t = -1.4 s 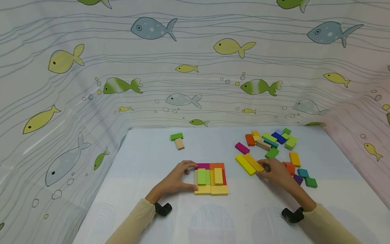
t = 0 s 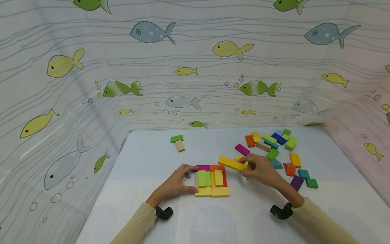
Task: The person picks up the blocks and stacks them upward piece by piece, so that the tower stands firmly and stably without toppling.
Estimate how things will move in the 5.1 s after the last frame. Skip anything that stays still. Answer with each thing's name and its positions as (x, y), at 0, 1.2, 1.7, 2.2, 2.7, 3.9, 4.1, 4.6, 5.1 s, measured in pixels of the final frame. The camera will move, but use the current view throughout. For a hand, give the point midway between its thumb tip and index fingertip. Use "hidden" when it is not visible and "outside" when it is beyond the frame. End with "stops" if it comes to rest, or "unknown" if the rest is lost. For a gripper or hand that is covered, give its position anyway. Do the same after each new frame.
long orange-yellow block: (232, 163) (208, 169) (206, 171) stops
long bright yellow block: (243, 161) (243, 161) (242, 163) (246, 165) (242, 163) (210, 179) stops
right hand: (236, 168) (214, 172) (236, 167) (249, 172) (246, 168) (214, 181) (213, 177) (213, 177) (236, 153)

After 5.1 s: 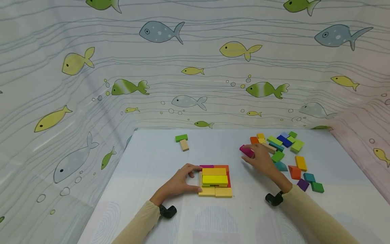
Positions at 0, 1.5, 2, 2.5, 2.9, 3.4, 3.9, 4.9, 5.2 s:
magenta block: (247, 151) (218, 168) (211, 174) stops
green block: (278, 157) (278, 157) (278, 157) (278, 157) (278, 157) (277, 157) (277, 157) (233, 166) (220, 173)
right hand: (240, 154) (215, 170) (207, 177) (221, 164) (262, 156) (275, 158) (275, 158) (229, 168) (216, 175)

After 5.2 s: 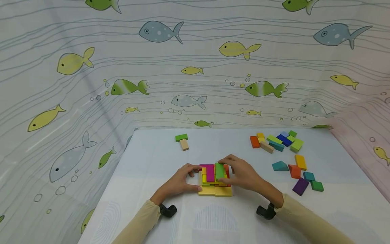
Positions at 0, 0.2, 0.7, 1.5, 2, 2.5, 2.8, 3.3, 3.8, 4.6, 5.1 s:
red-orange block: (255, 142) (255, 142) (255, 142) (254, 141) (252, 143) (234, 148) (221, 156) (215, 166) stops
right hand: (215, 174) (214, 175) (226, 157) (254, 147) (254, 147) (236, 152) (222, 159) (215, 169) (225, 160) (272, 150) (271, 152)

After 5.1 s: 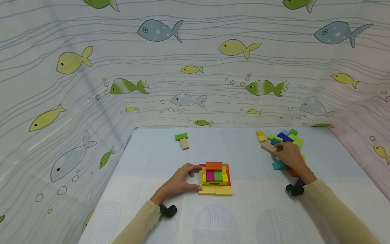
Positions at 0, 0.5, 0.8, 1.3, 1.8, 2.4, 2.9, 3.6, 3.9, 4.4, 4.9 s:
plain wooden block: (269, 147) (252, 151) (235, 160) (217, 173) (214, 174) stops
short orange-yellow block: (303, 159) (303, 159) (303, 159) (303, 159) (303, 159) (303, 159) (303, 159) (303, 161) (301, 155) (262, 152) (223, 159)
right hand: (271, 151) (254, 154) (238, 163) (220, 177) (218, 175) (270, 144) (297, 155) (307, 167) (303, 160) (262, 155) (221, 162)

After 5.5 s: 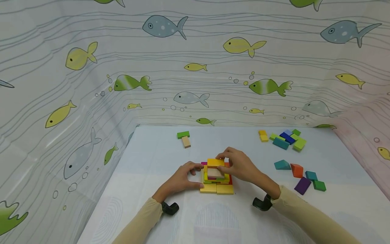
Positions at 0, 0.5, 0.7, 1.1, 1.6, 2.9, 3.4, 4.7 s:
teal rectangular block: (281, 144) (281, 144) (280, 143) (279, 143) (277, 149) (229, 161) (218, 170) (217, 171)
right hand: (213, 166) (238, 146) (259, 141) (279, 143) (278, 152) (231, 165) (219, 174) (275, 142)

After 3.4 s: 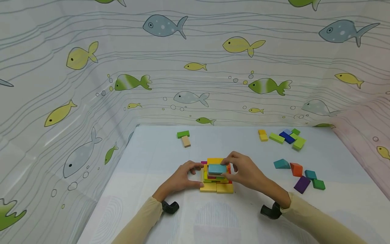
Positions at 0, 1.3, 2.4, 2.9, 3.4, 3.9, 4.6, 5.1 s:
lime green block: (277, 138) (276, 138) (250, 137) (226, 149) (216, 159) stops
right hand: (218, 173) (275, 141) (251, 140) (226, 152) (216, 162) (230, 150) (302, 147) (298, 145)

